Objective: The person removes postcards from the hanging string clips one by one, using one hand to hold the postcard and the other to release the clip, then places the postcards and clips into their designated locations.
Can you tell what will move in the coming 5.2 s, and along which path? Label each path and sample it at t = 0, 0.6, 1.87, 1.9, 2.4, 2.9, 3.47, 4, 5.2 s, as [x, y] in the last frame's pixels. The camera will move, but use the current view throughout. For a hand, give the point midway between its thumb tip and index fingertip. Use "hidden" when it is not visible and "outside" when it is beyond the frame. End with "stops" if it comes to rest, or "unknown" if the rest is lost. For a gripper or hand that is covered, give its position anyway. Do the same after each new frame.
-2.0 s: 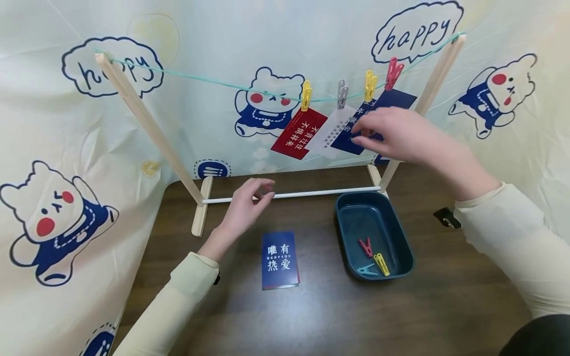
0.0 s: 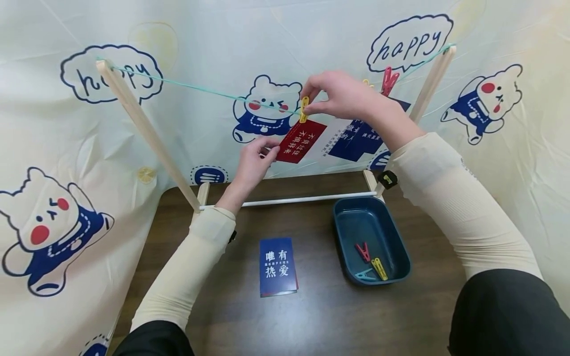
red postcard: [300, 141] [301, 138] [279, 143] [278, 144] [269, 162] [267, 185] [275, 223] [276, 250] [280, 263]
yellow clothespin: [304, 109] [305, 104] [310, 92] [311, 92] [329, 116] [345, 156] [355, 197] [357, 222] [359, 257]
left hand: [272, 145] [272, 143] [250, 152] [249, 153] [242, 169] [242, 196] [251, 233] [253, 257] [255, 275]
right hand: [297, 105] [300, 102] [308, 89] [308, 90] [327, 114] [339, 159] [348, 200] [348, 224] [351, 251]

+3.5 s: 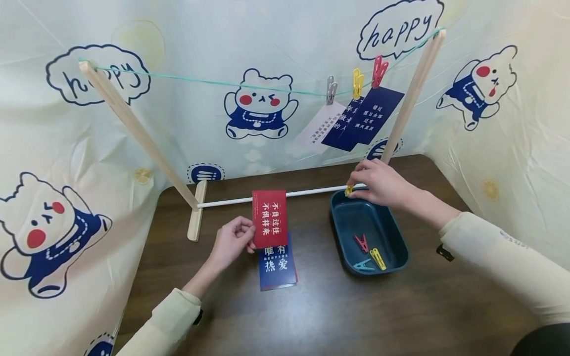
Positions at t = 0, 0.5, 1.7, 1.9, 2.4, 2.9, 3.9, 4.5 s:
red postcard: [270, 219] [273, 245] [277, 258] stops
yellow clothespin: [349, 189] [352, 215] [355, 249] stops
left hand: [247, 229] [250, 253] [253, 270] [252, 270] [251, 270] [252, 260] [274, 171] [288, 145]
right hand: [342, 193] [343, 217] [347, 243] [346, 243] [344, 241] [345, 236] [349, 169] [340, 100]

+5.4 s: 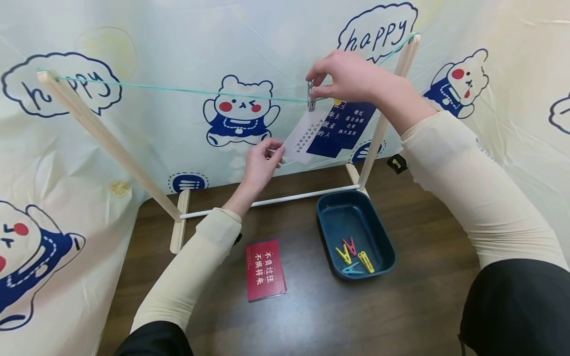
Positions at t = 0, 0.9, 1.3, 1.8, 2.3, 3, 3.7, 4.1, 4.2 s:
white postcard: [305, 133] [303, 132] [300, 131] [293, 134] [279, 137] [261, 184] [264, 235] [262, 253] [262, 256]
gray clothespin: [311, 96] [310, 98] [308, 96] [304, 90] [302, 90] [322, 144] [330, 192] [337, 211] [339, 214]
left hand: [277, 147] [270, 145] [268, 145] [259, 148] [247, 156] [236, 201] [241, 250] [240, 266] [240, 268]
right hand: [302, 88] [303, 91] [304, 88] [301, 83] [301, 82] [319, 142] [323, 196] [328, 215] [330, 220]

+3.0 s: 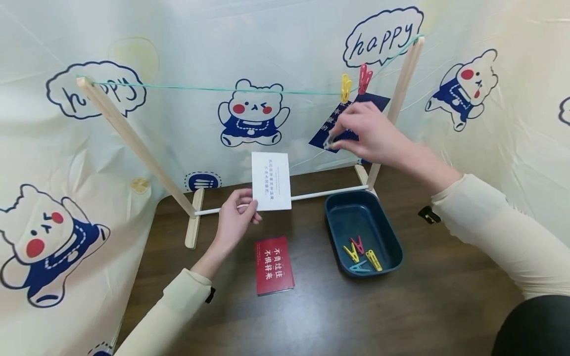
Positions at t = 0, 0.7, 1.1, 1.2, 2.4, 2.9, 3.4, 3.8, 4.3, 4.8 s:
white postcard: [271, 181] [273, 230] [271, 248] [272, 250] [271, 261] stops
gray clothespin: [329, 142] [336, 189] [343, 207] [345, 211] [358, 251] stops
left hand: [247, 197] [251, 245] [250, 260] [250, 262] [246, 285] [247, 280] [249, 263] [259, 225] [287, 179] [302, 141]
right hand: [325, 141] [330, 193] [336, 212] [337, 217] [349, 248] [346, 240] [349, 224] [361, 183] [366, 105] [345, 73]

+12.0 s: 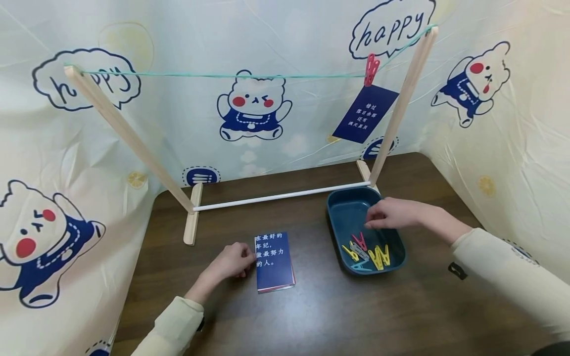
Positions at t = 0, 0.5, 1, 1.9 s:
left hand: [244, 261] [265, 231] [306, 176] [337, 131]
right hand: [359, 229] [368, 178] [373, 119] [361, 58]

